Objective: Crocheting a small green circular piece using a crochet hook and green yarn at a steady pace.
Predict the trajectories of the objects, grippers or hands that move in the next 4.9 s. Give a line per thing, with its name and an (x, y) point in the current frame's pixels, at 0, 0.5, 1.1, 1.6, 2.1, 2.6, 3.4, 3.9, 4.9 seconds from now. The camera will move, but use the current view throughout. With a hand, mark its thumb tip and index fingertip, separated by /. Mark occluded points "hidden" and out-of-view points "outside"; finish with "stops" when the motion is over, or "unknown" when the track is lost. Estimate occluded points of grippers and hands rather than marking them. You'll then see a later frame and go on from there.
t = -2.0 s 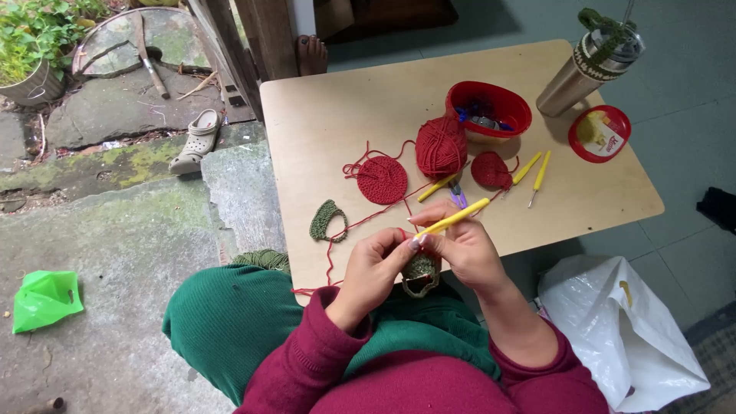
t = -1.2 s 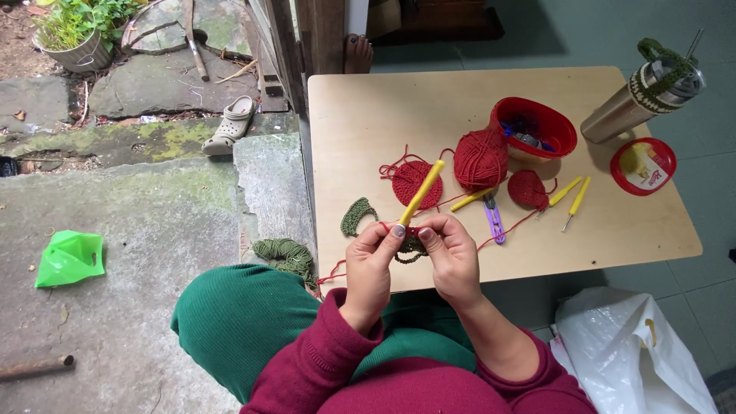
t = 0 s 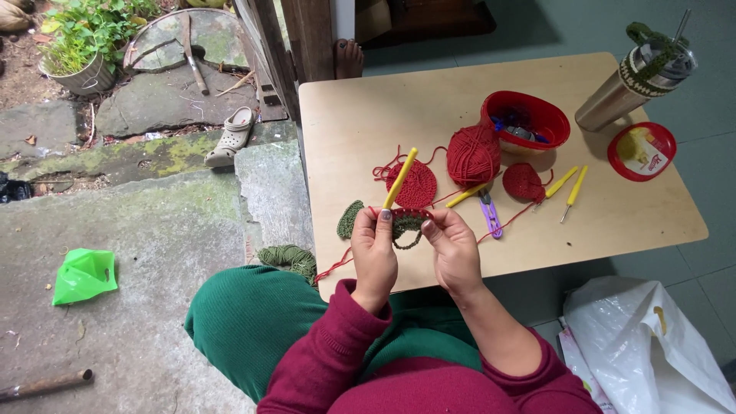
yellow-handled crochet hook: (399, 181) (405, 177) (461, 222) (465, 242) (472, 234) (468, 236) (474, 230) (487, 228) (481, 237)
green crochet piece with red edging: (407, 225) (407, 221) (426, 245) (419, 257) (417, 250) (422, 252) (440, 260) (456, 262) (443, 255)
left hand: (385, 210)/(391, 214) (387, 201)/(394, 205) (428, 245)/(425, 212) (423, 263)/(420, 204) (420, 252)/(419, 220) (416, 244)/(410, 212) (424, 249)/(414, 222) (404, 237)/(401, 220) (430, 264)/(431, 217)
right hand: (423, 219)/(420, 215) (415, 220)/(414, 225) (443, 223)/(446, 214) (439, 242)/(447, 235) (460, 238)/(458, 231) (457, 239)/(456, 233) (458, 231)/(456, 231) (472, 232)/(470, 230) (456, 235)/(457, 230)

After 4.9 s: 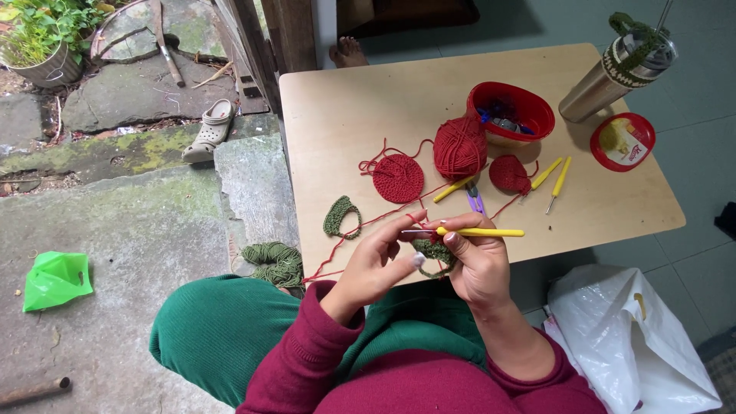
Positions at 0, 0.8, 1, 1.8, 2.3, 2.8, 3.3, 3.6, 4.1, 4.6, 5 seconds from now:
yellow-handled crochet hook: (471, 232) (487, 237) (488, 241) (500, 266) (484, 291) (469, 311) (507, 262) (488, 243) (489, 280) (497, 283) (509, 271)
green crochet piece with red edging: (434, 252) (429, 265) (423, 267) (418, 265) (421, 264) (426, 275) (421, 275) (425, 276) (430, 273) (436, 284) (431, 288)
left hand: (421, 261)/(421, 213) (420, 255)/(423, 236) (415, 255)/(423, 239) (410, 252)/(419, 237) (416, 255)/(414, 214) (421, 273)/(428, 227) (420, 268)/(433, 243) (419, 260)/(434, 238) (432, 266)/(435, 234) (447, 276)/(444, 227) (436, 275)/(439, 230)
right hand: (447, 230)/(447, 226) (470, 245)/(469, 243) (469, 246)/(465, 245) (455, 262)/(450, 263) (434, 263)/(434, 264) (445, 287)/(436, 291) (472, 269)/(467, 265) (470, 249)/(464, 245) (453, 272)/(449, 270) (464, 282)/(463, 277) (484, 272)/(480, 270)

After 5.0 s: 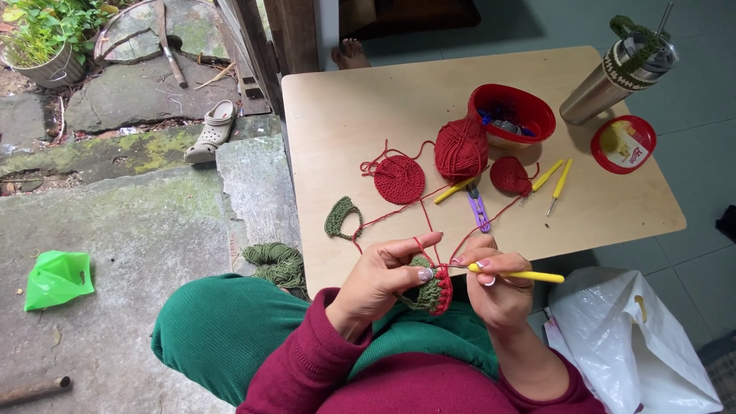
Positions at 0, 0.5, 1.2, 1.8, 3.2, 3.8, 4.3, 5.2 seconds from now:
yellow-handled crochet hook: (508, 274) (503, 263) (514, 278) (520, 288) (504, 284) (479, 306) (491, 256) (522, 263)
green crochet piece with red edging: (430, 291) (426, 297) (424, 300) (418, 307) (444, 290) (442, 278) (440, 285) (440, 302)
left hand: (435, 277)/(439, 233) (427, 287)/(440, 241) (425, 291)/(443, 246) (420, 299)/(452, 264) (450, 289)/(448, 235) (442, 273)/(439, 233) (435, 272)/(432, 226) (436, 287)/(447, 239)
right hand: (483, 275)/(480, 273) (486, 268)/(479, 265) (486, 279)/(481, 283) (486, 297)/(479, 299) (472, 282)/(467, 280) (467, 283)/(453, 283) (479, 262)/(475, 258) (494, 276)/(483, 279)

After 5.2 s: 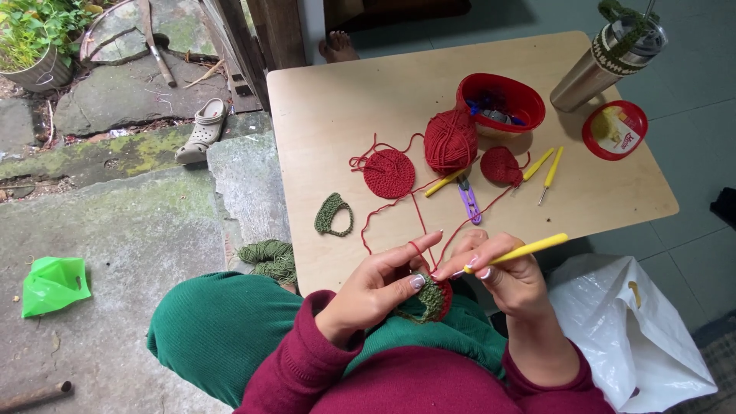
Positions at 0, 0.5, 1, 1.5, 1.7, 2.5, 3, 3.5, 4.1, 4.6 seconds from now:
yellow-handled crochet hook: (509, 255) (474, 313) (509, 284) (494, 252) (500, 280) (496, 278) (511, 282) (519, 278) stops
green crochet piece with red edging: (430, 297) (438, 273) (420, 288) (428, 275) (434, 288) (437, 288) (421, 291) (422, 292) (425, 288) (426, 287)
left hand: (426, 282)/(436, 233) (438, 278)/(429, 220) (417, 277)/(429, 230) (430, 272)/(431, 225) (436, 287)/(437, 232) (441, 283)/(440, 231) (424, 279)/(425, 232) (425, 281)/(429, 236) (430, 278)/(435, 229) (431, 278)/(435, 229)
right hand: (482, 269)/(472, 273) (447, 288)/(442, 288) (474, 273)/(469, 284) (482, 260)/(473, 258) (472, 282)/(465, 276) (470, 283)/(465, 277) (480, 283)/(474, 287) (486, 277)/(480, 283) (488, 274)/(484, 282) (490, 271)/(483, 278)

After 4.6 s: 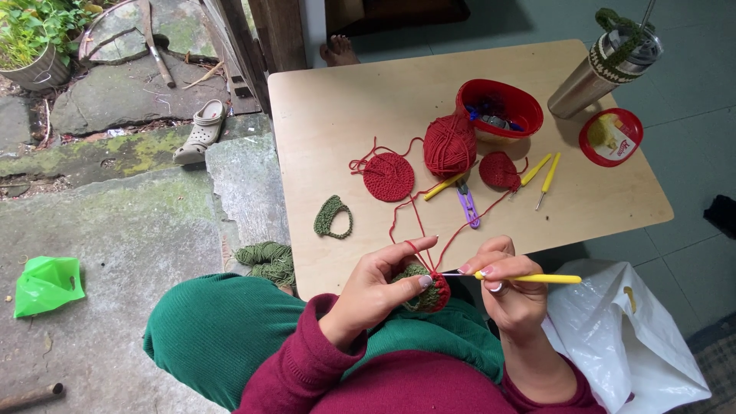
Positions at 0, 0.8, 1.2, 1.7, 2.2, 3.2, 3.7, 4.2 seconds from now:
yellow-handled crochet hook: (520, 277) (504, 280) (498, 285) (483, 302) (485, 295) (483, 291) (493, 289) (496, 282)
green crochet piece with red edging: (425, 290) (443, 288) (442, 288) (437, 273) (436, 278) (434, 278) (440, 279) (447, 281)
left hand: (430, 281)/(435, 233) (439, 290)/(437, 236) (437, 287)/(433, 227) (430, 268)/(425, 231) (431, 267)/(416, 220) (430, 270)/(419, 218) (435, 273)/(417, 218) (437, 284)/(408, 214)
right hand: (488, 275)/(481, 282) (476, 285)/(469, 279) (468, 284)/(470, 278) (463, 274)/(456, 283) (452, 271)/(449, 272) (444, 269)/(437, 270) (454, 265)/(447, 270) (462, 268)/(456, 272)

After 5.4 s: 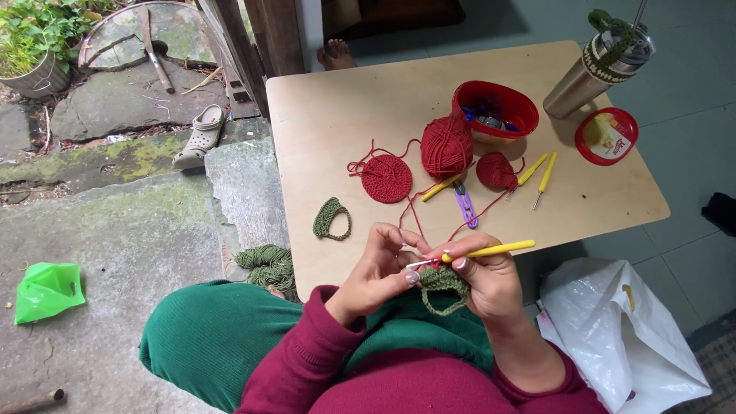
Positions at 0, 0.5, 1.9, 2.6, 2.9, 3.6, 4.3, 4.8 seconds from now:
yellow-handled crochet hook: (481, 253) (482, 256) (497, 259) (511, 286) (487, 312) (495, 305) (496, 260) (485, 282)
green crochet piece with red edging: (443, 286) (440, 281) (427, 316) (425, 306) (427, 281) (415, 283) (434, 293) (434, 285)
left hand: (415, 278)/(399, 242) (429, 277)/(428, 235) (424, 289)/(444, 262) (419, 285)/(433, 262) (422, 277)/(427, 239) (412, 275)/(422, 235) (434, 289)/(438, 246) (431, 285)/(428, 225)
right hand: (451, 259)/(449, 256) (449, 259)/(447, 253) (484, 275)/(470, 276) (477, 292)/(468, 287) (452, 290)/(449, 285) (463, 289)/(456, 294) (478, 266)/(468, 263) (457, 279)/(448, 273)

